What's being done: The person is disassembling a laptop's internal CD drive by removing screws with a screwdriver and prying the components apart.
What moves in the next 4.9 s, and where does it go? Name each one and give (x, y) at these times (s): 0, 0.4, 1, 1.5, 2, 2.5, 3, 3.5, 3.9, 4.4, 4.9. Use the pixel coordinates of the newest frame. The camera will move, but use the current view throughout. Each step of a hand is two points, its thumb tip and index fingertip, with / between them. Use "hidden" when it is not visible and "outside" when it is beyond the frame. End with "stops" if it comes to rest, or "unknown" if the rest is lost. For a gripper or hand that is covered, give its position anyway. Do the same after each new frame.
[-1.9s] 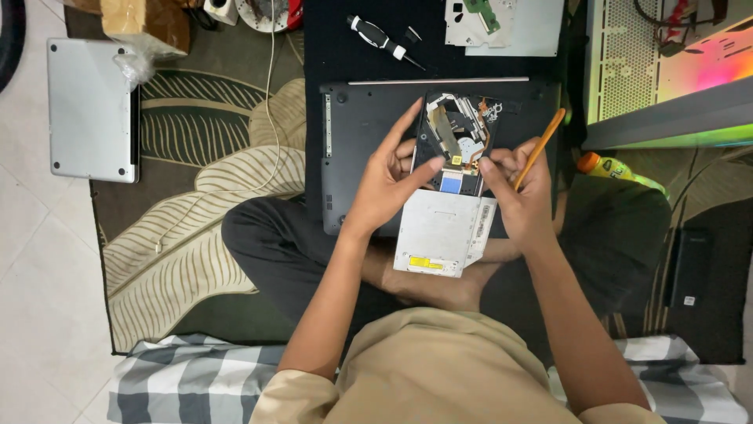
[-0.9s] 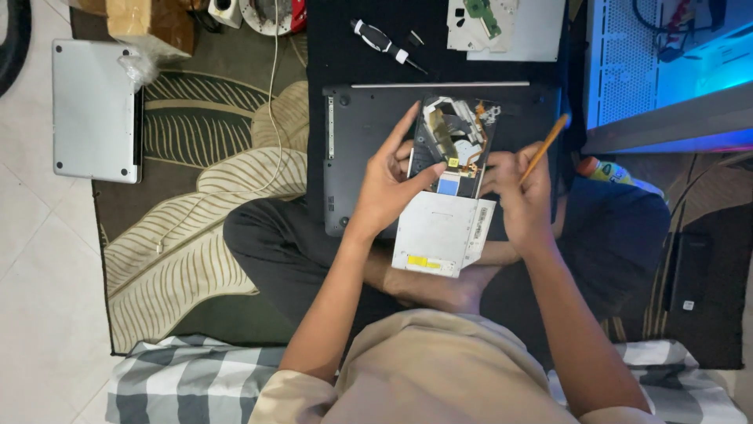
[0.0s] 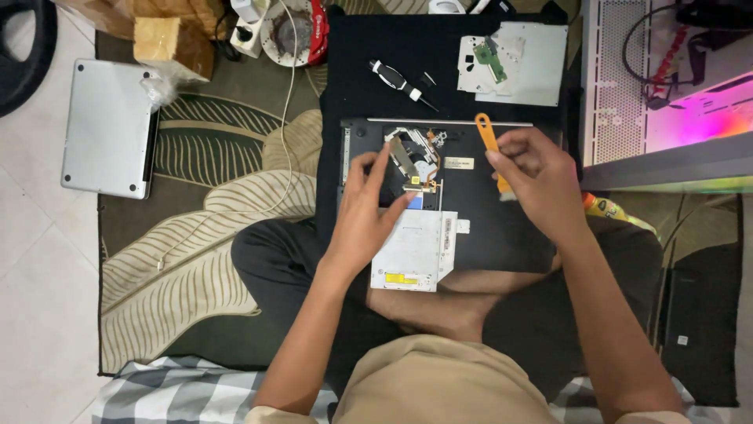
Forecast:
opened laptop CD drive: (412, 210) (415, 217) (418, 215) (450, 213) stops
small orange brush: (494, 155) (386, 94) (373, 104) stops
black and white screwdriver: (399, 81) (399, 81) (396, 65) (525, 133) (528, 162) (522, 166) (491, 189) (496, 186) (496, 186) (501, 179) (505, 179)
left hand: (411, 197)/(386, 143) (409, 200)/(398, 154) (410, 193)/(391, 155) (443, 196)/(422, 156) (450, 190)/(424, 147) stops
right hand: (488, 154)/(496, 142) (392, 99)/(381, 87) (386, 77)/(399, 59) (501, 152)/(570, 100) (504, 176)/(573, 139) (497, 180)/(564, 144) (477, 198)/(512, 180) (488, 194)/(520, 166) (485, 196)/(515, 173) (484, 193)/(532, 168) (485, 194)/(538, 171)

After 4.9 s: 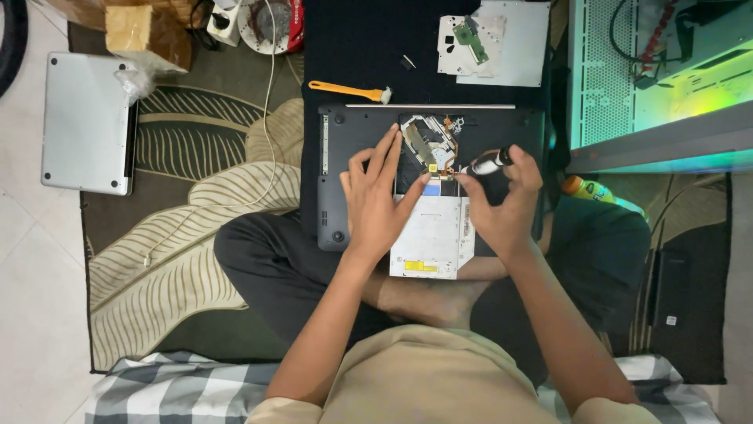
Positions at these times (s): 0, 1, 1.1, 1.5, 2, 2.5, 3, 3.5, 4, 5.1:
black and white screwdriver: (485, 164) (487, 161) (481, 165) (488, 159) (492, 156) (517, 137) (519, 140) (511, 144) (513, 144) (525, 140)
left hand: (428, 177)/(400, 134) (427, 177)/(399, 136) (428, 176)/(399, 134) (428, 175)/(397, 134) (427, 176)/(397, 134) (426, 177)/(406, 139) (444, 182)/(449, 174) (447, 171)/(448, 171) (448, 172)/(450, 171) (521, 65)/(523, 65)
right hand: (466, 180)/(516, 154) (472, 175)/(522, 141) (461, 179)/(518, 144) (472, 173)/(529, 134) (468, 173)/(533, 131) (487, 156)/(566, 112) (491, 155)/(569, 112) (481, 160)/(557, 117) (483, 158)/(562, 116) (495, 158)/(558, 114)

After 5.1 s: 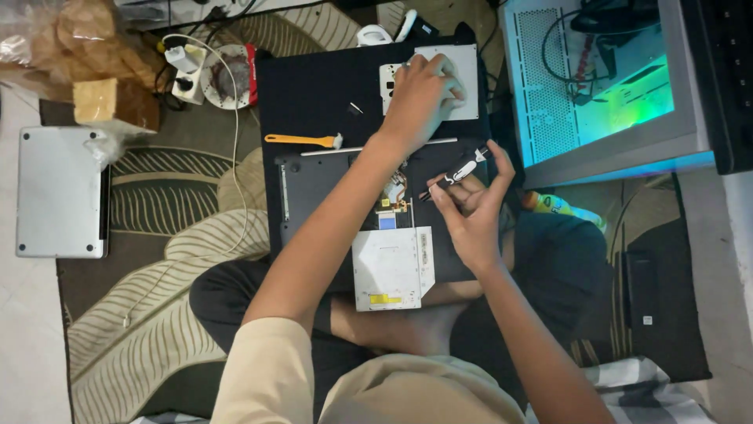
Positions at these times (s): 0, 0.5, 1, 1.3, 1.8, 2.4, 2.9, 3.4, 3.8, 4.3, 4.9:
black and white screwdriver: (460, 172) (462, 169) (460, 182) (469, 184) (423, 206) (415, 199) (416, 202) (415, 201) (424, 196) (417, 198) (415, 199)
left hand: (457, 100)/(458, 100) (470, 107)/(469, 107) (370, 173)/(365, 158) (371, 210)/(353, 178) (382, 214)/(356, 175) stops
right hand: (436, 191)/(485, 147) (439, 187)/(484, 145) (450, 184)/(477, 144) (453, 178)/(478, 146) (406, 211)/(414, 198) (407, 208)/(415, 193) (408, 209)/(413, 194) (407, 208)/(414, 192) (414, 203)/(421, 186) (405, 209)/(414, 193) (407, 208)/(412, 191)

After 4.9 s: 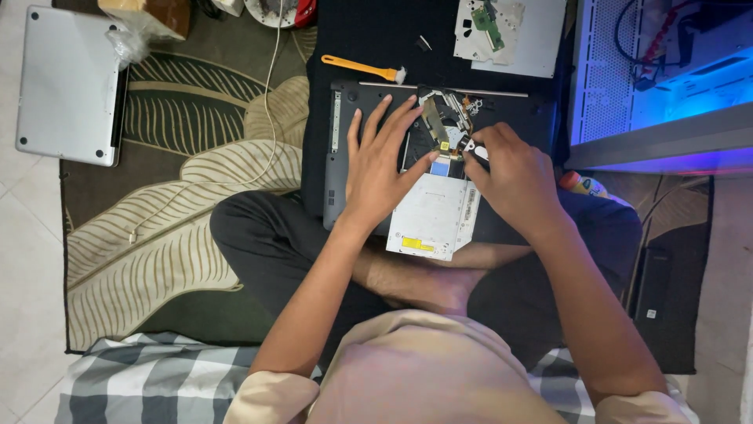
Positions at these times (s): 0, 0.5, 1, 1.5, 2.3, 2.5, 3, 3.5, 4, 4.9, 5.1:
opened laptop CD drive: (435, 177) (436, 174) (437, 171) (439, 166) (439, 160) (438, 160) (437, 162) (439, 164) (439, 168) stops
black and white screwdriver: (476, 148) (513, 129) (510, 142) (532, 119) (504, 129) (495, 128) (493, 130) (496, 133) (556, 111) (495, 123) (490, 113)
right hand: (466, 156)/(473, 140) (492, 136)/(504, 115) (520, 120)/(507, 116) (506, 131)/(573, 99) (484, 144)/(534, 118) (477, 138)/(516, 112) (471, 138)/(511, 115) (479, 139)/(520, 116) (545, 118)/(564, 88) (468, 154)/(465, 146) (466, 149)/(465, 146)

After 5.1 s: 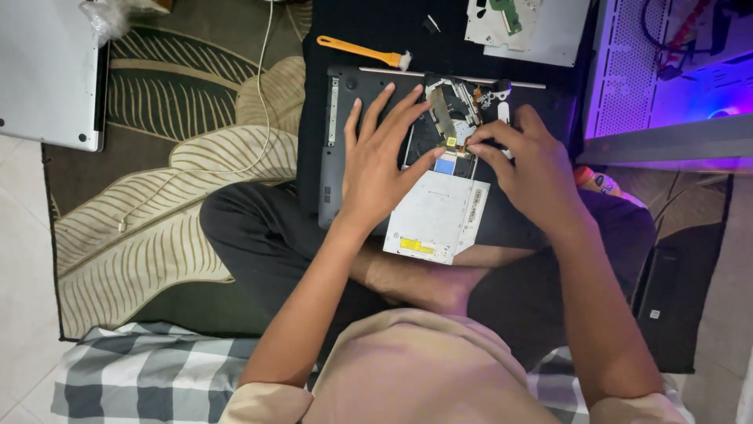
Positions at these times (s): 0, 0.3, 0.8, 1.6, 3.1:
black and white screwdriver: (502, 108) (491, 100) (511, 92) outside (530, 128)
small copper-colored drive part: (466, 148) (465, 147) (475, 128) (575, 24) (578, 31)
right hand: (475, 148)/(474, 144) (473, 140)/(471, 140) (480, 127)/(478, 127) (579, 22)/(582, 29) (501, 137)/(584, 107)

